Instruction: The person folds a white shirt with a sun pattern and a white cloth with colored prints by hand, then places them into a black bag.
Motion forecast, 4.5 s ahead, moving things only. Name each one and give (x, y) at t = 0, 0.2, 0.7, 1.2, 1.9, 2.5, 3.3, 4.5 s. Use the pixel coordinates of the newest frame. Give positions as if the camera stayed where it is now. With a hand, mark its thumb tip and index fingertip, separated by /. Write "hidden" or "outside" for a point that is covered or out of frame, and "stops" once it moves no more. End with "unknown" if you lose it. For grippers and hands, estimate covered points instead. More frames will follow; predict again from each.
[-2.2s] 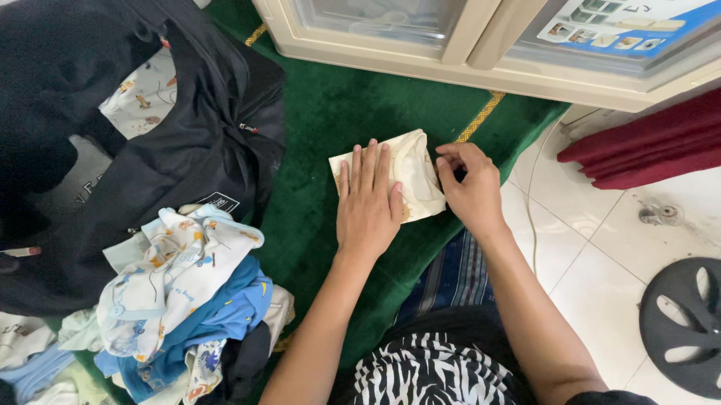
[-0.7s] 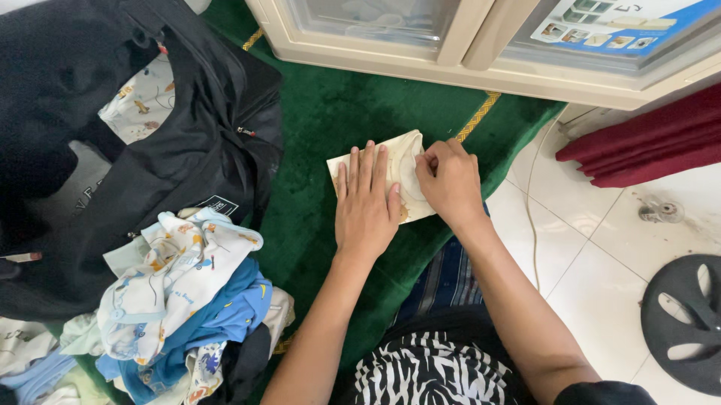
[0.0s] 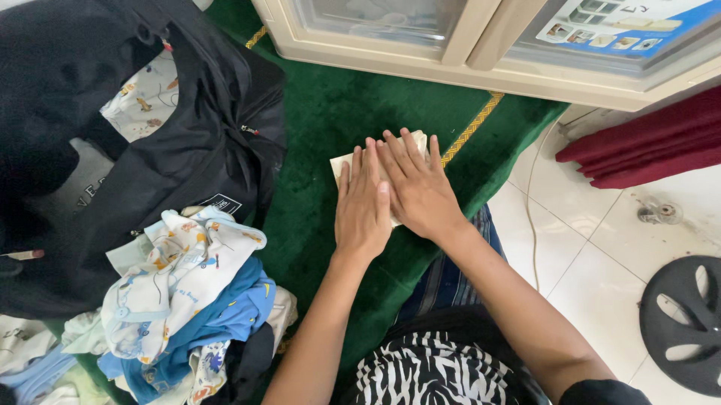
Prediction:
cream baby shirt with sun pattern: (386, 182) (391, 182) (393, 179) (383, 189) (392, 184) (396, 187) (398, 197) (389, 185)
left hand: (384, 181)/(369, 143) (394, 182)/(380, 148) (408, 173)/(386, 138) (368, 190)/(355, 152) (373, 161)/(370, 142) (396, 156)/(390, 147) (364, 185)/(356, 184) (371, 199)/(350, 160)
right hand: (384, 187)/(381, 140) (395, 177)/(396, 135) (394, 178)/(397, 135) (390, 179)/(396, 137) (429, 189)/(445, 154) (420, 201)/(445, 163) (431, 170)/(451, 128) (409, 195)/(422, 145)

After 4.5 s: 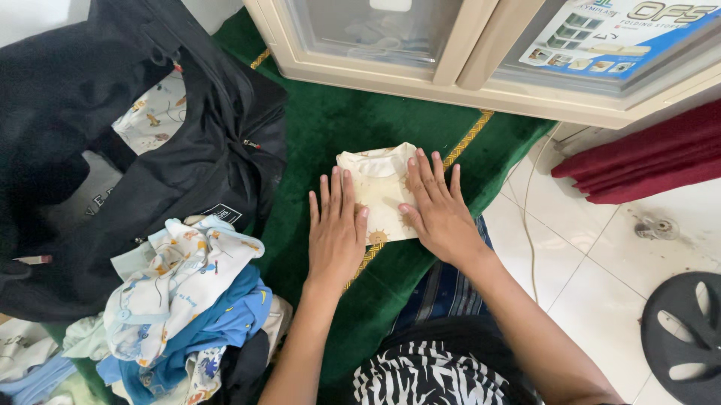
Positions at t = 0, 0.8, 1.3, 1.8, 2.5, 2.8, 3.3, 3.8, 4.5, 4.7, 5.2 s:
left hand: (364, 210)/(344, 172) (361, 193)/(346, 156) (375, 195)/(361, 158) (379, 201)/(371, 161) (376, 204)/(372, 164) (363, 194)/(346, 157) (380, 203)/(365, 164) (336, 182)/(325, 155) (348, 170)/(339, 163) (347, 167)/(338, 161) (351, 202)/(350, 177)
right hand: (401, 206)/(413, 158) (407, 179)/(413, 140) (384, 193)/(391, 149) (380, 201)/(380, 158) (380, 204)/(381, 158) (393, 186)/(392, 148) (382, 196)/(387, 151) (422, 163)/(430, 140) (411, 161)/(418, 148) (411, 159)/(419, 146) (411, 188)/(404, 162)

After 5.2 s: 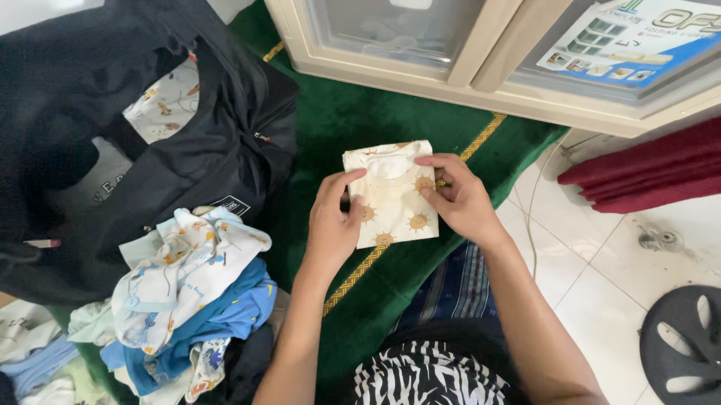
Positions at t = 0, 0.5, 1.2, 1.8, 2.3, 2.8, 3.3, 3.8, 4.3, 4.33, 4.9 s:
cream baby shirt with sun pattern: (392, 195) (353, 225) (207, 211) (127, 167) (140, 112) (162, 101) (174, 103) (172, 107) (159, 102) (154, 104) (146, 103)
left hand: (361, 199)/(362, 173) (320, 250)/(300, 204) (139, 248)/(134, 202) (46, 185)/(62, 161) (114, 137)/(94, 112) (147, 120)/(120, 92) (159, 114)/(132, 88) (154, 117)/(133, 93) (153, 121)/(138, 100) (150, 121)/(139, 99) (65, 178)/(68, 148)
right hand: (422, 188)/(417, 162) (385, 202)/(365, 168) (240, 178)/(209, 142) (147, 134)/(123, 113) (150, 89)/(132, 75) (176, 83)/(160, 62) (156, 62)/(143, 37) (205, 93)/(193, 70) (185, 92)/(181, 87) (180, 97)/(177, 91) (99, 182)/(69, 170)

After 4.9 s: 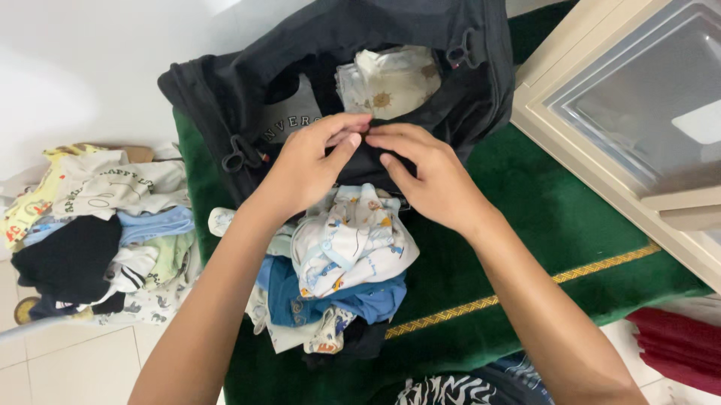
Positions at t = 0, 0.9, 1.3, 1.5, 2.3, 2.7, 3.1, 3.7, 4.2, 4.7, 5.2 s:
white baby shirt with colorful vehicle prints: (353, 242) (416, 227) (459, 256) (460, 266) (490, 295) (487, 290) (489, 287) (504, 295) stops
left hand: (356, 139)/(369, 115) (353, 301)/(328, 218) (376, 308)/(382, 257) (414, 325)/(431, 284) (521, 307)/(503, 284) (484, 275)/(480, 254) (465, 257)/(461, 231) (461, 303)/(495, 281) (488, 273)/(488, 266) (498, 240)/(490, 226) (489, 256)/(500, 250)
right hand: (384, 160)/(371, 138) (459, 220)/(457, 216) (503, 248)/(500, 243) (508, 261)/(504, 255) (546, 298)/(545, 277) (546, 317)/(557, 301) (580, 330)/(586, 321) (602, 361)/(611, 337) (635, 342)/(638, 338) (619, 321)/(649, 320) (601, 341)/(609, 318)

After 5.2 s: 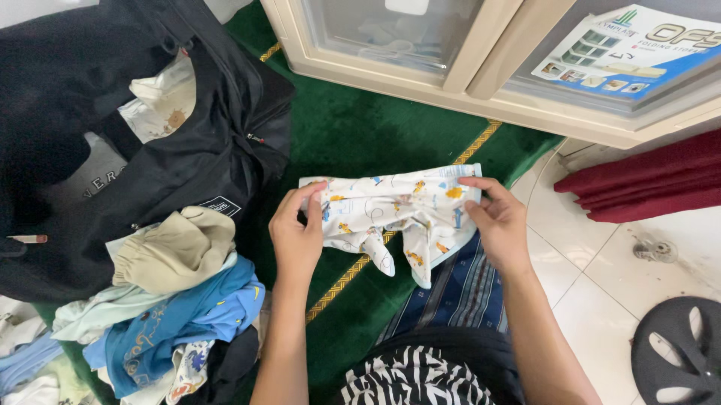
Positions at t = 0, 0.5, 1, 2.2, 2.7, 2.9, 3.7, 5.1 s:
white baby shirt with colorful vehicle prints: (392, 210) (410, 229) (397, 215) (400, 207) (394, 207) (395, 206) (395, 208) (403, 207)
left hand: (317, 194)/(322, 184) (313, 211)/(321, 198) (326, 181)/(329, 176) (322, 165)/(329, 154) (320, 164)/(324, 150) (322, 165)/(323, 148) (323, 170)/(320, 151) (326, 180)/(328, 160)
right hand: (466, 206)/(461, 182) (511, 199)/(498, 172) (465, 178)/(456, 162) (347, 156)/(352, 147) (354, 144)/(353, 125) (355, 139)/(353, 124) (439, 159)/(446, 150) (476, 171)/(473, 146)

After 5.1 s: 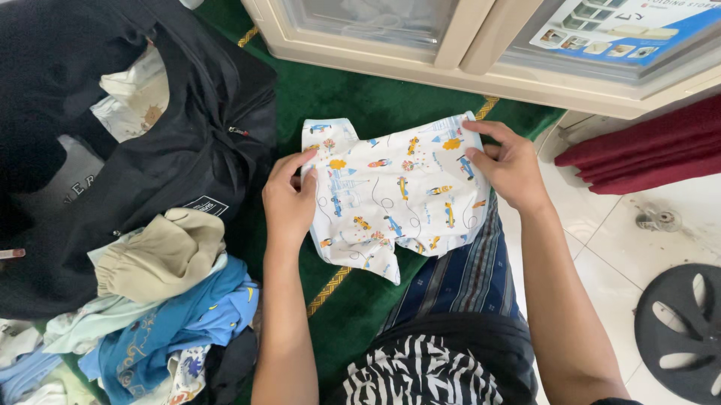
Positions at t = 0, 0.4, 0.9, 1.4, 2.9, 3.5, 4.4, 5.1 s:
white baby shirt with colorful vehicle prints: (394, 196) (396, 186) (391, 186) (393, 185) (393, 181) (394, 177) stops
left hand: (313, 173)/(313, 151) (311, 153)/(313, 129) (312, 139)/(300, 127) (320, 127)/(321, 108) (323, 229)/(333, 210) (361, 267)/(363, 228) (356, 205)/(353, 203) (339, 214)/(335, 209)
right hand: (468, 153)/(464, 127) (470, 135)/(469, 111) (437, 156)/(433, 135) (377, 177)/(373, 136) (474, 198)/(467, 180) (387, 249)/(377, 232) (385, 227)/(391, 216) (481, 220)/(485, 212)

